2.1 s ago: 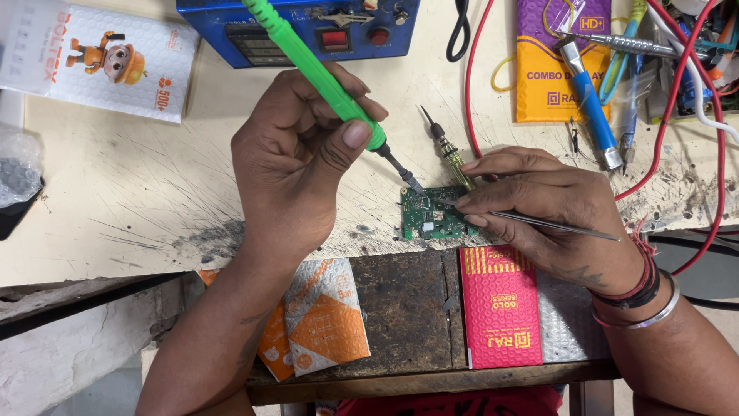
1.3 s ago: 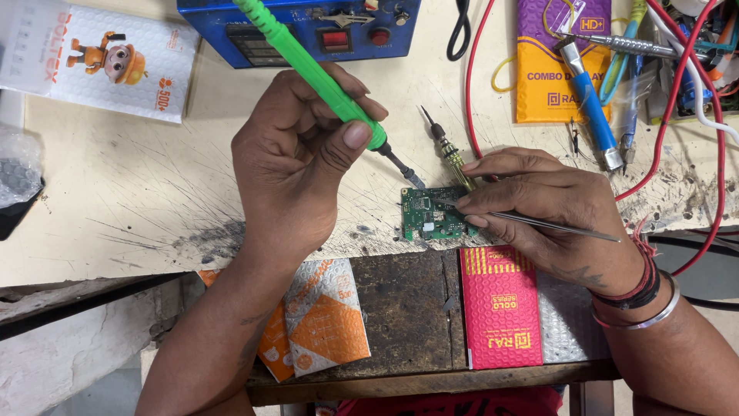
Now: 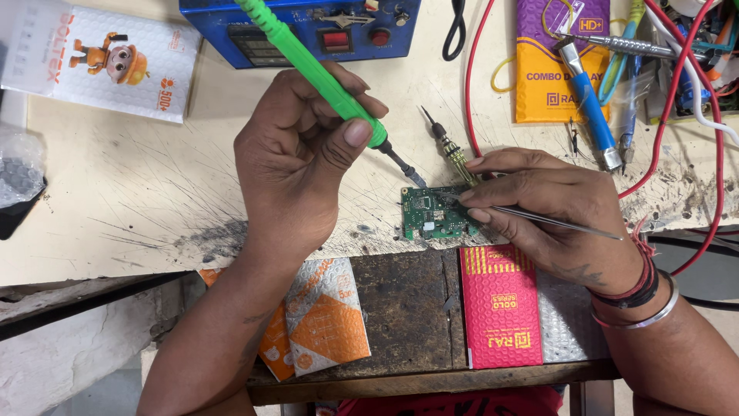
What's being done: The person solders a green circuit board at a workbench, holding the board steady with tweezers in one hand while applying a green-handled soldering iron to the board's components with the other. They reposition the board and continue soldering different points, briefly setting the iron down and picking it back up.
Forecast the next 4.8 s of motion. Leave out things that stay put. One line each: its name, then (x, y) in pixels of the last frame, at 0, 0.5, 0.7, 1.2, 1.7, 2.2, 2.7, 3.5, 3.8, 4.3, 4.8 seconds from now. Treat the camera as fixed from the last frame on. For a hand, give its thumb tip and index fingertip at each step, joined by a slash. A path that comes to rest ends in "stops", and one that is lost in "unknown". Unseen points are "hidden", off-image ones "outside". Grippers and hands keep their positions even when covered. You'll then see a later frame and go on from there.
green-handled soldering iron with black cord: (330, 90) (332, 94) (330, 93) (330, 94) (328, 94) (329, 94) (328, 92) (364, 169) (347, 203) (290, 169) (222, 130)
metal tweezers: (532, 216) (531, 215) (531, 215) (530, 216) (531, 216) (532, 216) (530, 214) (459, 240) (447, 325) stops
left hand: (369, 126)/(354, 104) (369, 127)/(353, 106) (367, 128)/(352, 106) (367, 128)/(352, 106) (366, 125)/(348, 103) (364, 124)/(347, 102) (364, 123)/(348, 101) (375, 195)/(375, 150) (348, 218)/(347, 175) (265, 189)/(292, 147) (183, 156)/(230, 103)
right hand: (478, 220)/(473, 200) (476, 219)/(470, 201) (477, 221)/(472, 200) (477, 219)/(472, 200) (478, 218)/(471, 199) (479, 219)/(472, 201) (479, 216)/(473, 197) (454, 260)/(476, 247) (512, 233)/(517, 208) (577, 178)/(559, 164) (591, 218)/(567, 198)

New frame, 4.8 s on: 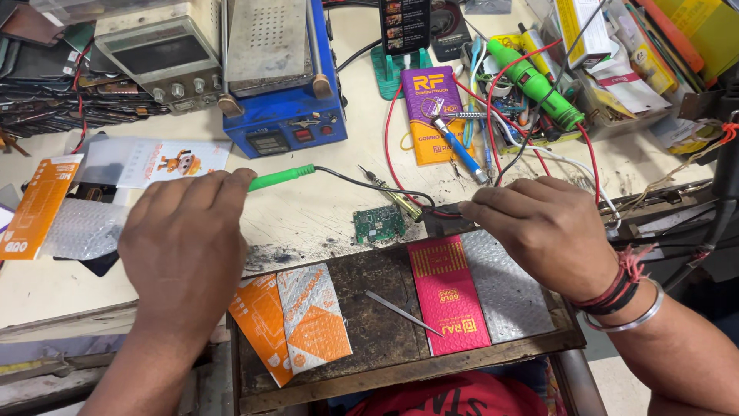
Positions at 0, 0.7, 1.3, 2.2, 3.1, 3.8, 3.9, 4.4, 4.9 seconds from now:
green-handled soldering iron with black cord: (242, 186) (262, 195) (274, 209) (270, 169) (297, 208) (302, 243) (318, 250) (388, 246) (429, 273)
left hand: (220, 206)/(247, 173) (249, 213)/(262, 179) (275, 227)/(291, 213) (258, 183)/(280, 153) (290, 219)/(329, 199) (318, 247)/(320, 206) (334, 255)/(331, 212) (410, 229)/(398, 174) (456, 253)/(460, 227)
right hand: (490, 221)/(470, 210) (508, 205)/(490, 194) (504, 183)/(491, 174) (505, 206)/(478, 193) (520, 160)/(526, 147) (529, 148)/(534, 135) (539, 145)/(537, 125) (526, 166)/(543, 147) (512, 108)/(550, 98)

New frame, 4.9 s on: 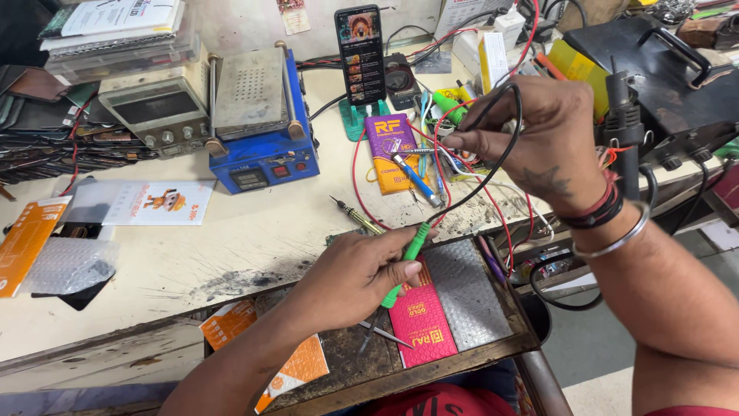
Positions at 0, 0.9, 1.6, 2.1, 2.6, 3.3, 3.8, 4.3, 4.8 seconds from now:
green-handled soldering iron with black cord: (395, 287) (309, 320) (214, 328) (344, 246) (473, 274) (562, 308) (531, 304) (494, 271) (415, 245)
metal tweezers: (385, 334) (385, 334) (385, 334) (385, 334) (385, 334) (385, 334) (381, 333) (315, 265) (285, 244)
left hand: (418, 267)/(422, 246) (321, 304)/(348, 276) (214, 339)/(237, 303) (393, 292)/(397, 275) (510, 330)/(526, 308) (411, 343)/(423, 323) (388, 358)/(396, 344) (333, 308)/(325, 301) (305, 268)/(290, 263)
right hand: (450, 142)/(478, 133) (500, 98)/(494, 100) (475, 236)/(469, 224) (475, 315)/(479, 302) (494, 313)/(504, 288) (590, 337)/(595, 320) (555, 312)/(568, 297) (497, 281)/(497, 263) (407, 265)/(403, 258)

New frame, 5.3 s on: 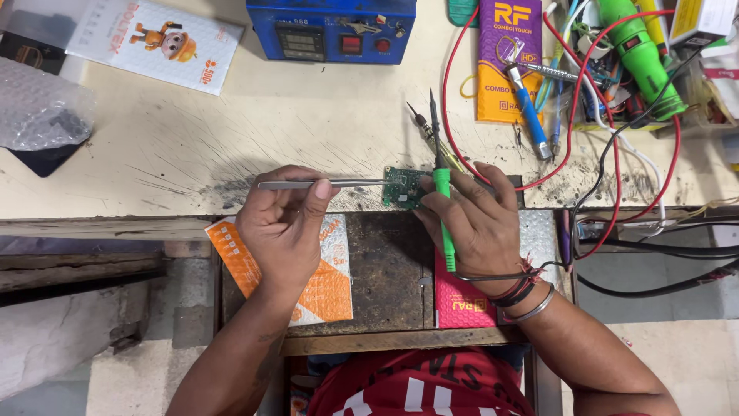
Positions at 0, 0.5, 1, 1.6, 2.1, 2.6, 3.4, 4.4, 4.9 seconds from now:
green-handled soldering iron with black cord: (442, 188) (437, 177) (423, 184) (483, 173) (429, 199) (500, 225) (522, 258) (522, 266) (523, 269)
metal tweezers: (329, 183) (327, 194) (341, 192) (363, 167) (361, 160) (361, 193) (368, 190) (343, 227) (375, 190)
left hand: (323, 184)/(312, 174) (323, 185)/(313, 177) (325, 186)/(315, 178) (348, 194)/(338, 186) (349, 188)/(340, 180) (351, 207)/(346, 204) (357, 211)/(352, 208) (396, 183)/(396, 172) (359, 214)/(358, 210)
right hand: (423, 209)/(433, 198) (409, 210)/(425, 189) (404, 207)/(416, 198) (465, 186)/(466, 186) (416, 221)/(419, 213) (493, 224)/(501, 209) (504, 238)/(504, 226) unknown

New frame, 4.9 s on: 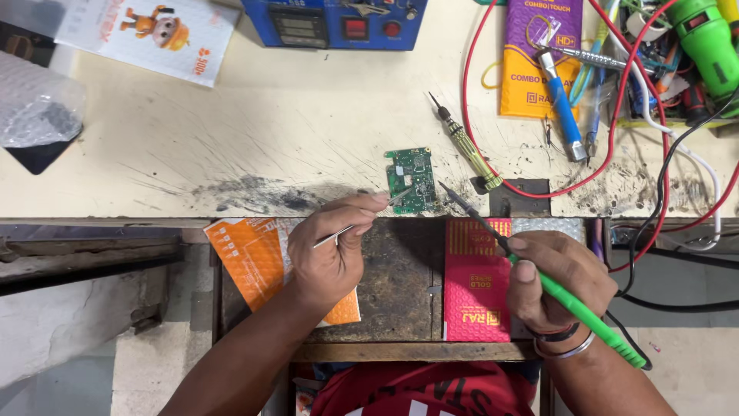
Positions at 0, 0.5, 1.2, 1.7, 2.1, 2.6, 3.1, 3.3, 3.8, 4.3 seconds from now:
green-handled soldering iron with black cord: (545, 281) (532, 287) (529, 291) (523, 289) (522, 291) (516, 291) (511, 289) stops
left hand: (367, 215)/(366, 211) (370, 226)/(366, 219) (372, 233)/(369, 225) (373, 230)/(367, 225) (371, 229)/(366, 226) (369, 225)/(365, 225) stops
right hand: (524, 252)/(523, 243) (507, 257)/(509, 248) (500, 257)/(504, 247) (495, 255)/(500, 247) (493, 254)/(498, 245) (489, 254)/(492, 244) (484, 254)/(487, 243) stops

